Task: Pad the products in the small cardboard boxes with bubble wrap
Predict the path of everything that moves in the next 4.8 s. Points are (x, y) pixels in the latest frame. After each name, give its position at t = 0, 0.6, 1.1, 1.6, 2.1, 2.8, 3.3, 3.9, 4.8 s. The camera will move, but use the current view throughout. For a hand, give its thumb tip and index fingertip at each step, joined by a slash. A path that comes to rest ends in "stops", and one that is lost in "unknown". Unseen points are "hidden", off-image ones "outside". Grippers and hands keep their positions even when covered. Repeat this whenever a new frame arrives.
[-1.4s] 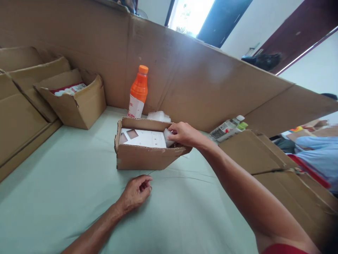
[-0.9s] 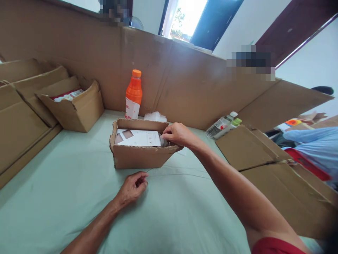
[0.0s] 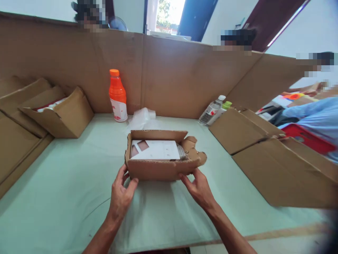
small cardboard box with white carton: (160, 157) (173, 167) (231, 156) (230, 135) (233, 135) (221, 130) stops
small cardboard box with white and blue snack bags: (61, 113) (61, 113) (61, 113) (61, 113) (61, 113) (61, 113) (61, 113) (72, 120) (87, 175)
folded bubble wrap piece: (181, 151) (195, 170) hidden hidden hidden hidden hidden hidden hidden
left hand: (133, 174)/(129, 163) (149, 186)/(140, 176) (201, 155)/(196, 146) (215, 146)/(209, 134) (214, 147)/(211, 137) (190, 220)/(194, 205) (93, 138)/(93, 128) (65, 127)/(70, 125) (56, 208)/(44, 194)
right hand: (178, 171)/(182, 173) (199, 191)/(198, 182) (238, 179)/(240, 176) (224, 162)/(232, 151) (222, 162)/(227, 152) (210, 166)/(207, 161) (163, 145)/(164, 138) (165, 144)/(163, 141) (163, 157)/(161, 155)

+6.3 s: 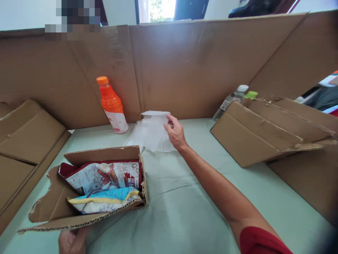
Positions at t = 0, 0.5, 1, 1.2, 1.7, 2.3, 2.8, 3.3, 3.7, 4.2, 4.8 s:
small cardboard box with white and blue snack bags: (92, 189) (96, 182) (102, 181) (103, 181) (97, 171) stops
bubble wrap sheet: (156, 123) (173, 123) (177, 158) (170, 168) (167, 168) (167, 166) (171, 217) (166, 225) (163, 223) (169, 253) outside
left hand: (90, 216)/(85, 215) (90, 213)/(82, 209) (91, 214)/(83, 211) (90, 215)/(85, 212) (98, 202)/(88, 196) (110, 234)/(101, 214) outside/(169, 240) (153, 250)/(148, 220) (151, 246)/(145, 217) outside/(153, 235) outside/(155, 242)
right hand: (164, 124)/(164, 115) (176, 125)/(177, 119) (177, 143)/(174, 135) (178, 156)/(174, 149) (145, 191)/(141, 174) (185, 190)/(173, 187) (191, 245)/(181, 248) (204, 253)/(196, 242) outside/(166, 248) outside outside

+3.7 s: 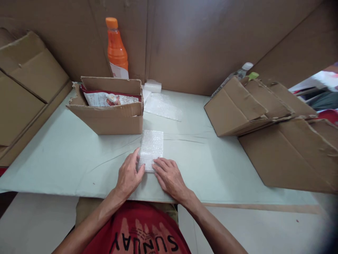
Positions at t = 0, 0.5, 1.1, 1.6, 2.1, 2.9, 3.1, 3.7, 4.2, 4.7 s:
small cardboard box with white and blue snack bags: (109, 106) (109, 106) (109, 106) (109, 106) (109, 106) (111, 101) (109, 101) (145, 111) (173, 141) (298, 182)
bubble wrap sheet: (152, 151) (153, 163) (150, 166) (147, 163) (143, 165) (108, 107) (105, 103) (142, 115) (170, 144) hidden
left hand: (141, 164)/(140, 148) (141, 171)/(144, 159) (140, 174)/(144, 161) (138, 169)/(130, 153) (136, 166)/(136, 148) (87, 116)/(77, 93) (82, 118)/(54, 95) (121, 129)/(118, 123) (149, 149)/(144, 143) (234, 168)/(233, 144)
right hand: (157, 172)/(151, 167) (163, 172)/(159, 167) (159, 176)/(155, 169) (154, 169)/(151, 164) (152, 166)/(150, 167) (118, 108)/(116, 111) (137, 79)/(131, 78) (161, 133)/(164, 123) (191, 175)/(200, 161) (270, 211)/(279, 210)

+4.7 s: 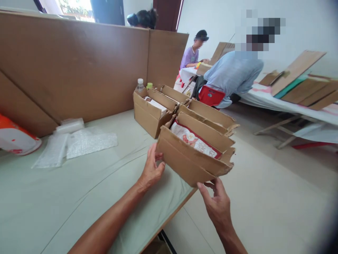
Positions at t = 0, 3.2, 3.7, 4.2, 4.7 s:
small cardboard box with white and blue snack bags: (194, 150) (173, 139) stops
bubble wrap sheet: (52, 150) (52, 150) (52, 150) (52, 141) (45, 109)
right hand: (199, 181)/(204, 174) (84, 249)/(73, 222) (59, 219)/(56, 190) (73, 154)/(59, 153) (56, 102)/(59, 104)

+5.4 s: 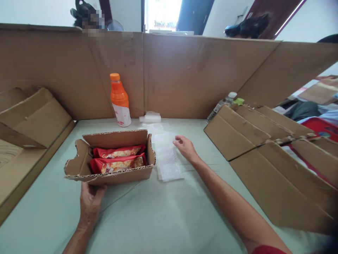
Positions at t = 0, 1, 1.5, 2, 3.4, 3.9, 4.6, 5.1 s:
small cardboard box with red snack bags: (114, 159) (119, 152) (122, 150) stops
bubble wrap sheet: (167, 157) (165, 156) (165, 156) (165, 156) (166, 170) (165, 209) (163, 229) (161, 238)
left hand: (106, 182)/(96, 177) (103, 180)/(92, 167) (98, 176)/(91, 163) (96, 176)/(89, 163) (92, 192)/(89, 180) (154, 221)/(154, 200) (152, 234)/(153, 213) (148, 244)/(143, 208)
right hand: (174, 139)/(175, 139) (185, 247)/(170, 226) unknown

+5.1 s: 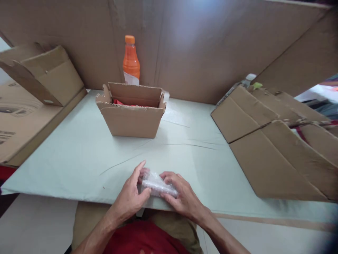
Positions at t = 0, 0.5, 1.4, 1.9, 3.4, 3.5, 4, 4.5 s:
small cardboard box with red snack bags: (133, 111) (133, 111) (138, 148) (138, 142) (191, 157) (201, 160) (222, 130) (224, 117)
bubble wrap sheet: (157, 184) (166, 179) (141, 143) (135, 150) (198, 168) (208, 168) hidden hidden
left hand: (146, 186)/(145, 161) (128, 128)/(133, 106) (117, 178)/(127, 174) (117, 169)/(126, 165) (159, 164)/(154, 166) (167, 160)/(164, 160) (201, 129)/(190, 115) (206, 135)/(206, 123)
right hand: (165, 191)/(164, 184) (171, 179)/(171, 174) (147, 144)/(153, 143) (145, 150)/(134, 149) (215, 187)/(215, 178) (221, 190)/(223, 186) (226, 165)/(238, 151) (217, 150)/(223, 139)

